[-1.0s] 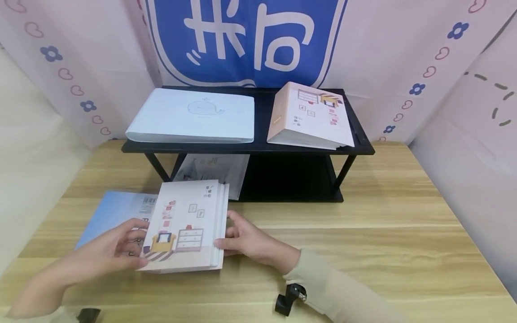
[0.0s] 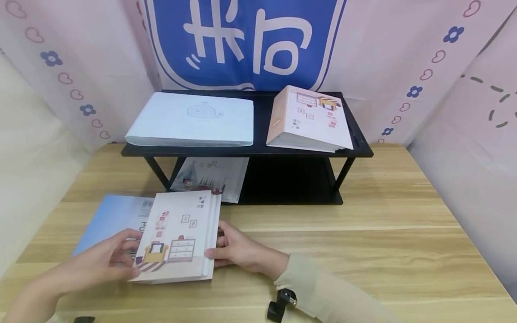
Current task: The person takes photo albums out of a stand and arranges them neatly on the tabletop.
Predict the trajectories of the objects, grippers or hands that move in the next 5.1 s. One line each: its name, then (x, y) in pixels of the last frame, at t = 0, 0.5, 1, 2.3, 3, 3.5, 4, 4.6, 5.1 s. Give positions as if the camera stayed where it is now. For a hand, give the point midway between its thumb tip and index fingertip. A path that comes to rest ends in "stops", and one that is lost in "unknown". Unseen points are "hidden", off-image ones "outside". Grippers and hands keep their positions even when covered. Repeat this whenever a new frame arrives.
white photo album with yellow armchair cover: (178, 236) (176, 236) (172, 236) (167, 237) (172, 238) stops
left hand: (137, 252) (133, 252) (130, 252) (126, 238) (138, 205) (159, 190) (179, 179) stops
right hand: (200, 239) (197, 244) (194, 245) (203, 241) (211, 225) (223, 203) (233, 189) (229, 187) (223, 189)

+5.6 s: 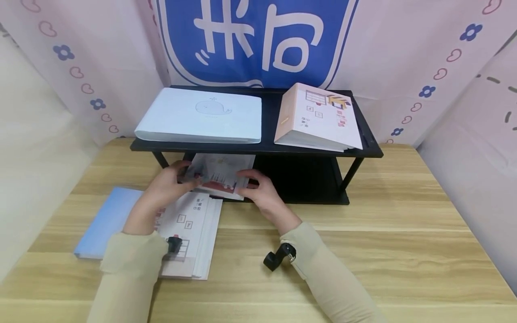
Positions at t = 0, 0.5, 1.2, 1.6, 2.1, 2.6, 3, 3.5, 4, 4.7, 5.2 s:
white photo album with blue tent cover: (220, 171) (222, 171) (226, 170) (225, 169) (224, 168) (225, 169) (225, 168) (228, 171) (231, 175) (234, 184) (237, 191)
left hand: (188, 171) (187, 176) (190, 176) (188, 175) (189, 173) (189, 173) (188, 173) (190, 178) (192, 184) (195, 195) (196, 207)
right hand: (230, 182) (236, 178) (241, 177) (243, 172) (243, 170) (244, 170) (244, 172) (247, 178) (249, 187) (252, 198) (255, 209)

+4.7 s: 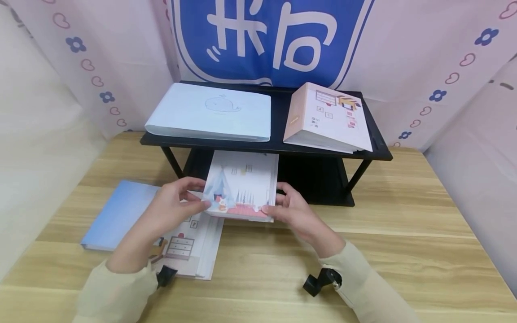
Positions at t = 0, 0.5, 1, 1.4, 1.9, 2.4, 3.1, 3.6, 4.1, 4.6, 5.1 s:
white photo album with blue tent cover: (242, 181) (245, 189) (246, 194) (246, 203) (245, 214) (245, 221) (245, 227) (243, 233) (242, 234) (237, 236) (237, 236)
left hand: (202, 191) (204, 203) (206, 211) (206, 221) (207, 232) (206, 240) (207, 245) (204, 251) (202, 253) (196, 253) (196, 252)
right hand: (258, 196) (262, 207) (263, 215) (264, 223) (264, 234) (263, 241) (263, 244) (261, 251) (260, 252) (265, 254) (271, 249)

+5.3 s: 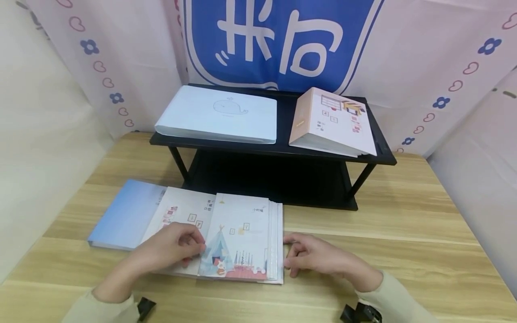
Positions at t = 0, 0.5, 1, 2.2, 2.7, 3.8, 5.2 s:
left hand: (198, 248) (201, 223) (227, 190) (280, 145) (291, 140) (293, 143) (296, 146)
right hand: (276, 249) (282, 236) (298, 203) (363, 147) (366, 144) (363, 141) (354, 144)

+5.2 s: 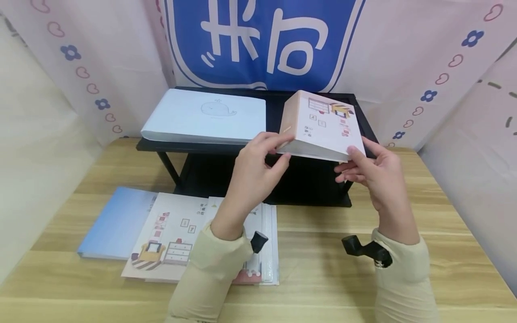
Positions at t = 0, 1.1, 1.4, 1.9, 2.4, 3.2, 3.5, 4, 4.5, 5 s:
pink photo album with peach spine: (322, 126) (323, 126) (324, 125) (324, 124) (324, 124) (326, 121) (328, 121) (330, 121) (332, 121) (340, 121)
right hand: (343, 141) (346, 143) (347, 142) (349, 142) (348, 143) (354, 144) (355, 144) (358, 144) (362, 146) (372, 149)

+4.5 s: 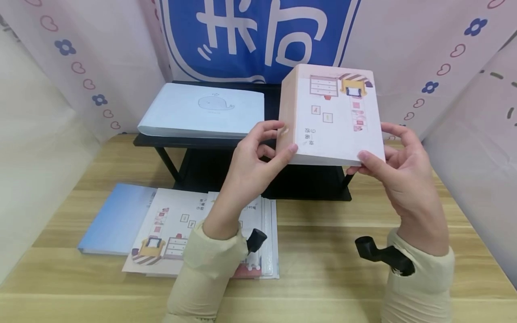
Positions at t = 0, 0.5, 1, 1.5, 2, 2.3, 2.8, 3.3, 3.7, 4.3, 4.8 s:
pink photo album with peach spine: (331, 114) (338, 114) (338, 117) (335, 124) (335, 131) (335, 133) (336, 140) (336, 152) (334, 165) (335, 178) (334, 187)
left hand: (283, 136) (287, 138) (285, 139) (283, 147) (283, 154) (282, 156) (282, 167) (284, 177) (283, 187) (285, 199) (287, 208)
right hand: (361, 139) (372, 142) (371, 144) (369, 149) (371, 154) (369, 156) (371, 163) (373, 170) (368, 175) (369, 188) (365, 197)

